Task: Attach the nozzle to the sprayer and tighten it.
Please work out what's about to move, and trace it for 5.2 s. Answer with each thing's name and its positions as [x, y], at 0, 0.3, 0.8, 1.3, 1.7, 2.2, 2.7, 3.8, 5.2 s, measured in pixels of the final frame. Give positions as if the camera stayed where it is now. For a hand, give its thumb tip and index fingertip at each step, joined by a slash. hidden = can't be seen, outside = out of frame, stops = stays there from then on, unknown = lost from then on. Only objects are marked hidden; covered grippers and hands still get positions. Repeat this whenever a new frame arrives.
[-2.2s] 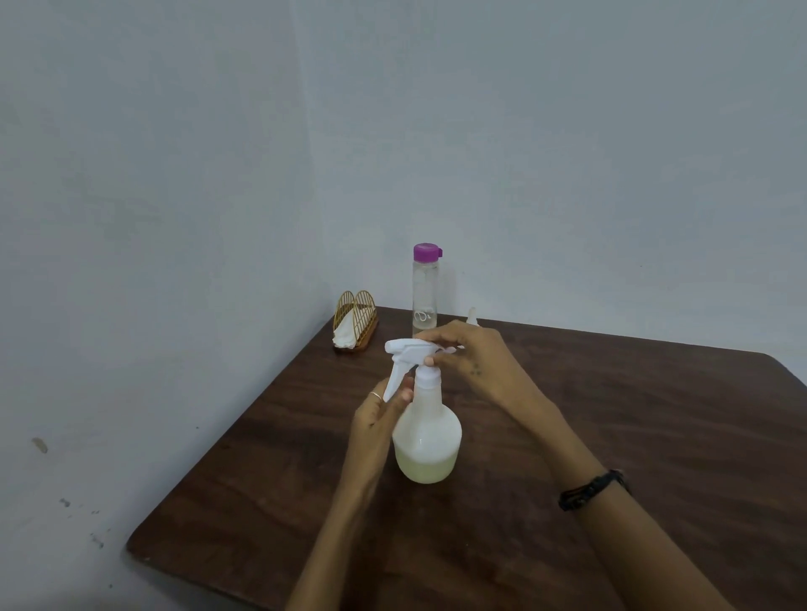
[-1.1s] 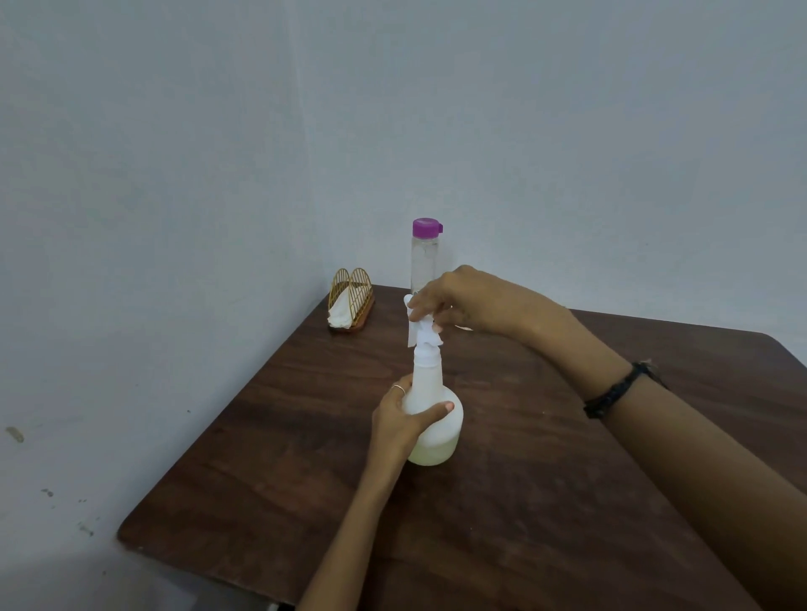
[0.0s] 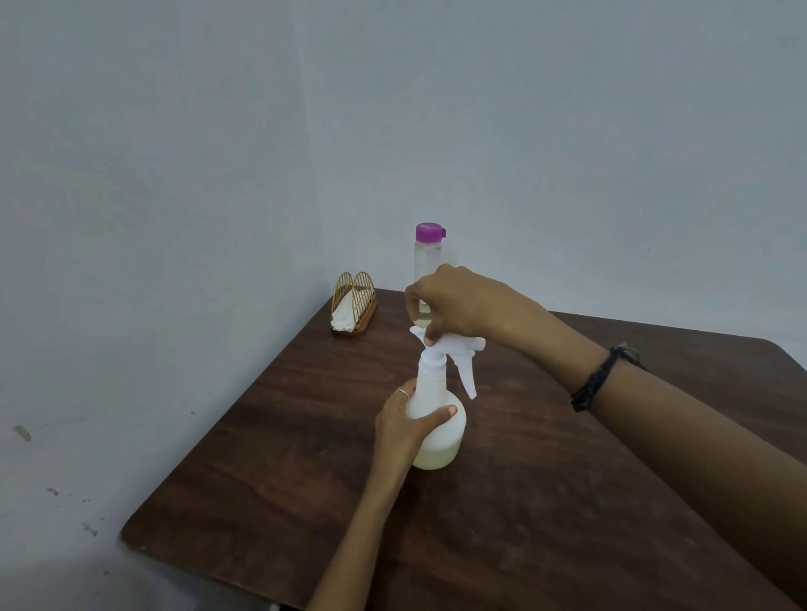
white trigger spray nozzle: [453, 346] [426, 341] [431, 328] [443, 348] [431, 345] [425, 325] [431, 334] [456, 353] [428, 346]
right hand: [423, 334]/[416, 318] [428, 318]/[422, 331] [413, 334]/[422, 310] [418, 334]/[452, 326] [420, 320]/[415, 325] [418, 319]/[424, 294] [439, 337]/[419, 325] [420, 332]/[441, 335] [422, 351]/[461, 337]

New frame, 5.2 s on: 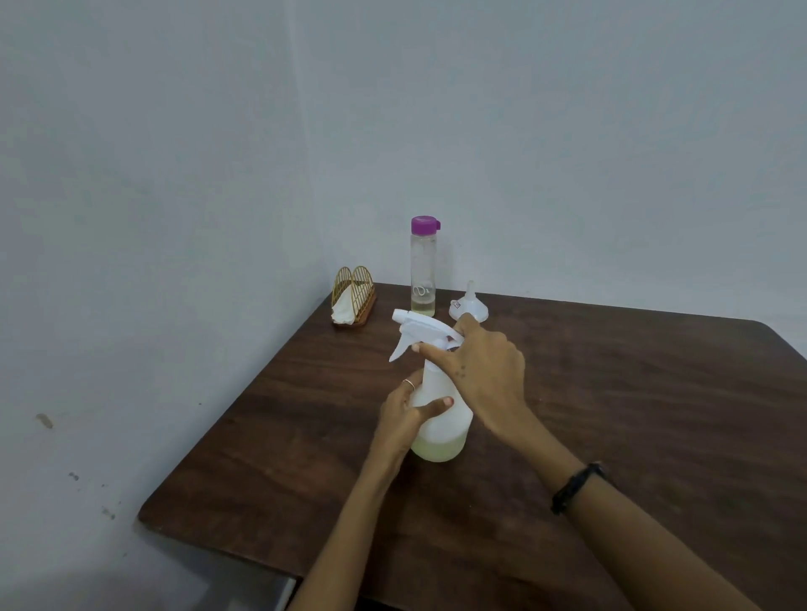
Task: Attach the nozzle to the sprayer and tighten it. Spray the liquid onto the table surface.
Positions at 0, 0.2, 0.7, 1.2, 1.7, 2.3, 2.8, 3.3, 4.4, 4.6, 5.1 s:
white trigger spray nozzle: [424, 331] [423, 329] [426, 325] [432, 329] [459, 341] [480, 375] [501, 387] [628, 422] [548, 418] [534, 420] [541, 420]
translucent spray bottle: [441, 417] [441, 417] [441, 417] [441, 416] [457, 439] [545, 501] [560, 522] [706, 602] [635, 579] [628, 581] [630, 584]
left hand: [450, 391]/[433, 366] [449, 390]/[427, 367] [449, 389]/[429, 366] [453, 404]/[426, 373] [462, 417]/[457, 399] [439, 424]/[399, 389] [438, 423]/[397, 388] [594, 479]/[538, 422] [515, 478]/[446, 426] stops
right hand: [418, 336]/[455, 322] [418, 333]/[458, 319] [426, 327]/[450, 325] [417, 385]/[422, 341] [426, 371]/[425, 337] [454, 376]/[457, 416] [474, 389]/[476, 430] [590, 417]/[585, 464] [516, 417]/[526, 466] [508, 422]/[516, 470] [514, 424]/[535, 470]

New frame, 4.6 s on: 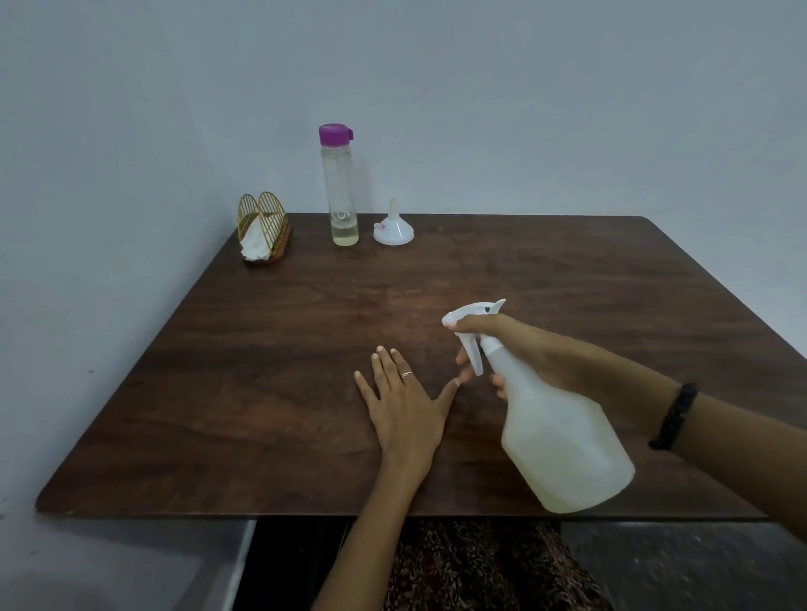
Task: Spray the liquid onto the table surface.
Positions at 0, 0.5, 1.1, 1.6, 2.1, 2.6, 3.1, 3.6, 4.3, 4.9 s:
white trigger spray nozzle: [473, 320] [480, 319] [450, 336] [449, 307] [479, 240] [487, 231] [462, 221] [462, 148] [460, 142] [458, 141]
translucent spray bottle: [561, 440] [563, 441] [561, 430] [543, 398] [501, 348] [474, 314] [463, 306] [464, 220] [463, 206] [458, 209]
left hand: [455, 377]/[388, 347] [456, 378]/[387, 348] [464, 376]/[388, 346] [465, 372]/[388, 346] [463, 348]/[434, 300] [497, 343]/[459, 281] [479, 328]/[441, 278] [488, 232]/[452, 201] [483, 217]/[444, 194] [380, 211]/[374, 193]
right hand: [449, 326]/[460, 370] [454, 327]/[478, 365] [442, 344]/[444, 366] [431, 317]/[444, 348] [452, 255]/[456, 282] [464, 239]/[452, 257] [447, 291]/[455, 269] [454, 203]/[458, 189] [456, 192]/[457, 175] [385, 209]/[381, 208]

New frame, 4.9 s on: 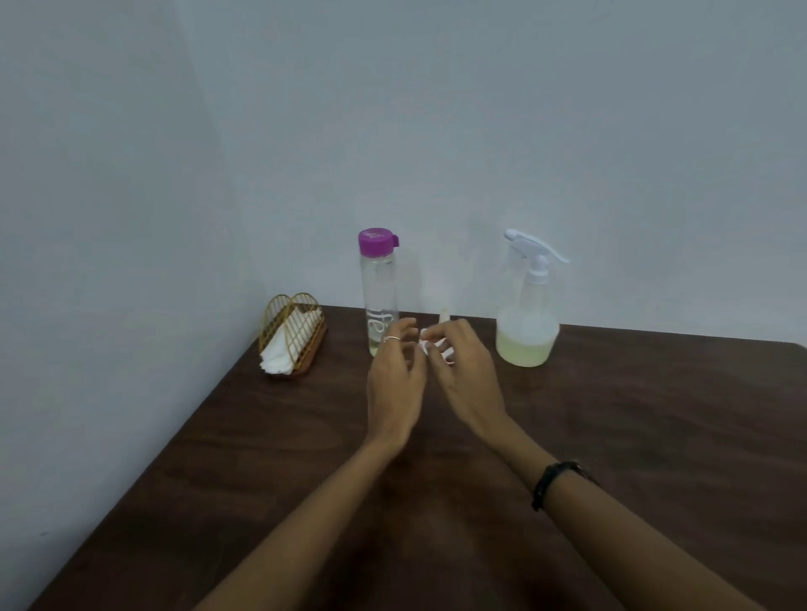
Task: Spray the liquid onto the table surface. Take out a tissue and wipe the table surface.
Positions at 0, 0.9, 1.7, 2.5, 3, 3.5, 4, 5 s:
white paper tissue: hidden hidden hidden [277, 320] [274, 297] [306, 326] [399, 467] [392, 535]
left hand: [421, 342]/[416, 317] [269, 366]/[261, 361] [281, 367]/[259, 361] [290, 362]/[257, 360] [289, 363]/[257, 360] [288, 373]/[244, 358] [329, 512]/[310, 457] [292, 565]/[279, 509]
right hand: [427, 342]/[422, 339] [261, 342]/[276, 343] [268, 340]/[281, 341] [279, 317]/[284, 318] [287, 280]/[290, 284] [331, 309]/[326, 308] [427, 419]/[427, 432] [337, 561]/[359, 472]

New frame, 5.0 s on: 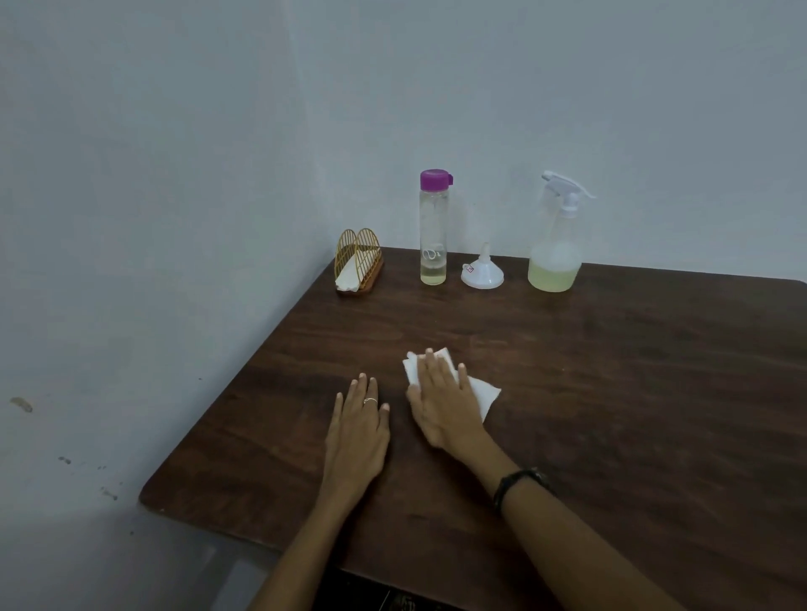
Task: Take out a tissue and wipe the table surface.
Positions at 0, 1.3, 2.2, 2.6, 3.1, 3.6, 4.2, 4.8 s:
white paper tissue: [450, 383] [607, 450] [412, 410] [519, 376] [445, 411] [588, 367] [546, 436] [562, 495]
left hand: [381, 397]/[368, 365] [366, 388]/[370, 366] [360, 388]/[362, 375] [360, 411]/[366, 383] [380, 406]/[383, 374] [495, 441]/[483, 397] [480, 435]/[478, 398] [477, 434]/[480, 399]
right hand: [417, 385]/[422, 350] [553, 450]/[558, 427] [370, 406]/[377, 370] [478, 365]/[488, 338] [403, 415]/[410, 403] [548, 356]/[556, 331] [508, 438]/[504, 389] [506, 481]/[510, 449]

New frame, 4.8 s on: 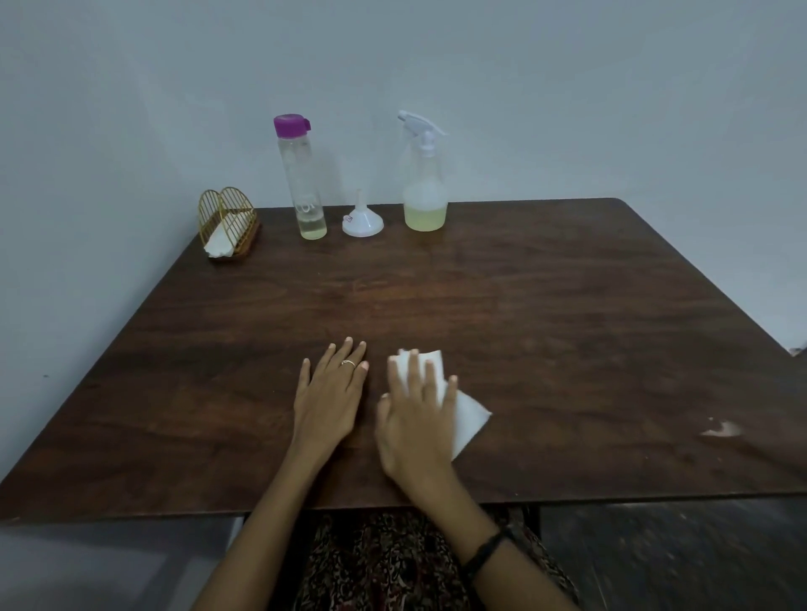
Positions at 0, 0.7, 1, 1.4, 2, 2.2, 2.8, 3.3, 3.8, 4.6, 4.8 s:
white paper tissue: [438, 399] [589, 420] [523, 380] [554, 353] [526, 295] [582, 302] [517, 344] [567, 400] [580, 436] [667, 425] [660, 423]
left hand: [360, 366]/[361, 335] [468, 371]/[460, 346] [473, 379]/[461, 343] [478, 390]/[461, 346] [480, 387]/[461, 340] [480, 389]/[461, 341] [467, 388]/[452, 344] [470, 391]/[451, 345] [490, 397]/[476, 348] [641, 445]/[606, 383] [638, 439]/[607, 381]
right hand: [387, 399]/[394, 373] [529, 403]/[540, 370] [478, 378]/[475, 342] [507, 344]/[514, 312] [490, 290]/[493, 268] [542, 294]/[550, 275] [474, 341]/[478, 310] [529, 398]/[518, 350] [531, 428]/[531, 376] [618, 416]/[614, 376] [611, 412]/[609, 394]

